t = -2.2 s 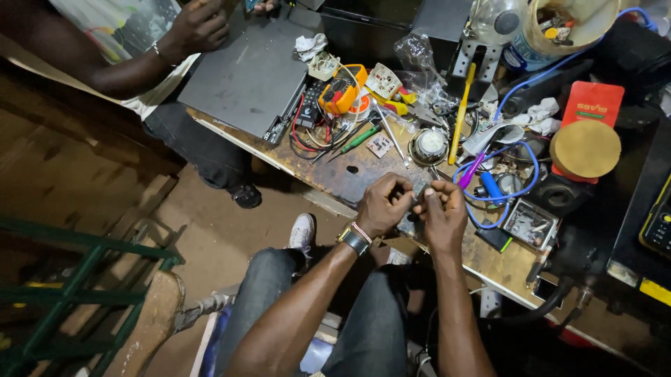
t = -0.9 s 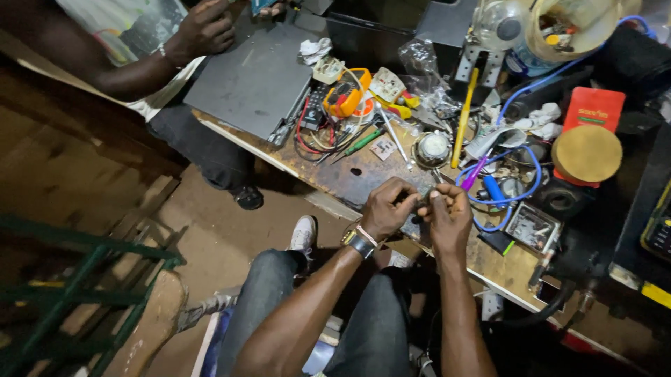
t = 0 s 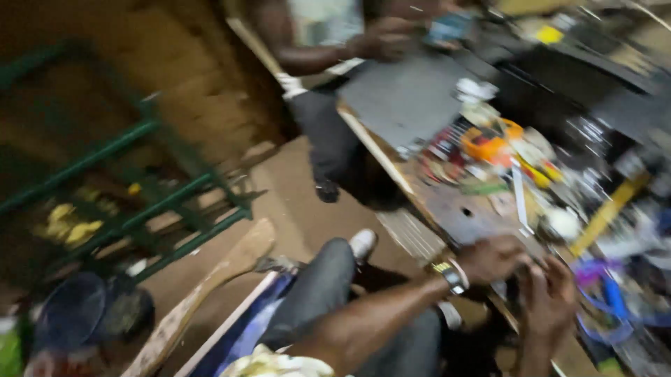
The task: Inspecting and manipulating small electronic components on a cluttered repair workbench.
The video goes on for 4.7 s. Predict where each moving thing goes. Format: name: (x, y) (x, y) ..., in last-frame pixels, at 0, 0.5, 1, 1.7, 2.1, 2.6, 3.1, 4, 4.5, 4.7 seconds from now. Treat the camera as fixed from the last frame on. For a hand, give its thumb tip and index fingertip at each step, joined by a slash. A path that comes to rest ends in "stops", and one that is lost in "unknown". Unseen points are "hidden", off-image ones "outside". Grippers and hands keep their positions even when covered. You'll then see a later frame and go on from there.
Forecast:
small dark grey electronic component: (533, 258) (531, 263) (529, 269) (524, 268) (518, 268) (515, 265) (517, 266) (521, 261) stops
left hand: (524, 254)/(525, 257) (519, 255)/(523, 259) (518, 268)/(523, 269) (514, 268)/(515, 266) (503, 266)/(517, 260) (508, 268)/(521, 255) (510, 266)/(517, 261) (519, 262)/(517, 256) stops

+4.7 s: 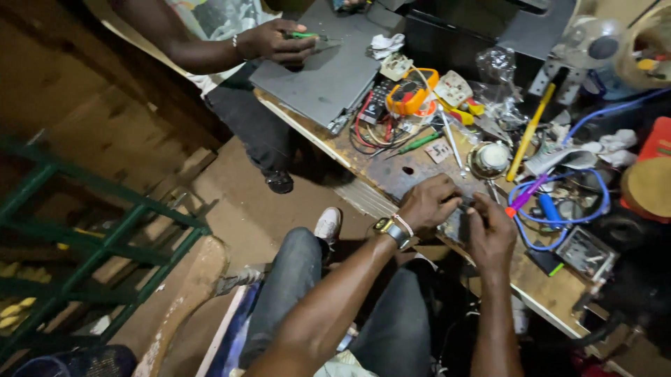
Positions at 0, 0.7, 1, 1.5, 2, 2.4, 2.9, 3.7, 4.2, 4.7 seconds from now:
small dark grey electronic component: (467, 201) (470, 200) (471, 199) (471, 199) (470, 201) (465, 202) (470, 194) (486, 193) (484, 196) (482, 197)
left hand: (461, 199)/(459, 192) (463, 196)/(466, 190) (461, 194)/(467, 189) (466, 199)/(469, 187) (464, 193)/(462, 194) (463, 195)/(460, 197) (461, 183)/(457, 188) (469, 192)/(468, 186) (472, 203)/(472, 185) (473, 203)/(479, 185)
right hand: (472, 211)/(474, 195) (478, 208)/(481, 196) (480, 208)/(482, 196) (482, 208)/(482, 197) (479, 206)/(482, 193) (472, 205)/(474, 193) (484, 203)/(480, 192) (497, 202)/(496, 193) stops

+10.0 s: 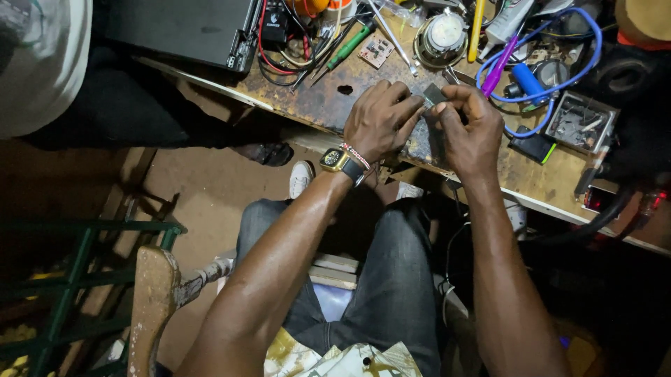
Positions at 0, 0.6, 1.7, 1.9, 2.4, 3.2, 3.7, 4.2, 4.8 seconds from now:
small dark grey electronic component: (433, 95) (432, 96) (433, 96) (433, 96) (432, 97) (429, 101) (429, 103) (422, 104) (421, 109)
left hand: (419, 109)/(418, 105) (418, 108)/(417, 107) (416, 109)/(418, 103) (419, 108)/(417, 104) (415, 107)/(417, 105) (423, 113)/(422, 87) (431, 118)/(417, 96) (429, 115)/(413, 98) (424, 112)/(409, 103)
right hand: (444, 105)/(443, 92) (445, 105)/(443, 91) (445, 105)/(444, 90) (445, 104)/(443, 90) (446, 104)/(445, 90) (442, 110)/(438, 92) (439, 107)/(438, 84) (442, 108)/(433, 90) (437, 113)/(430, 101)

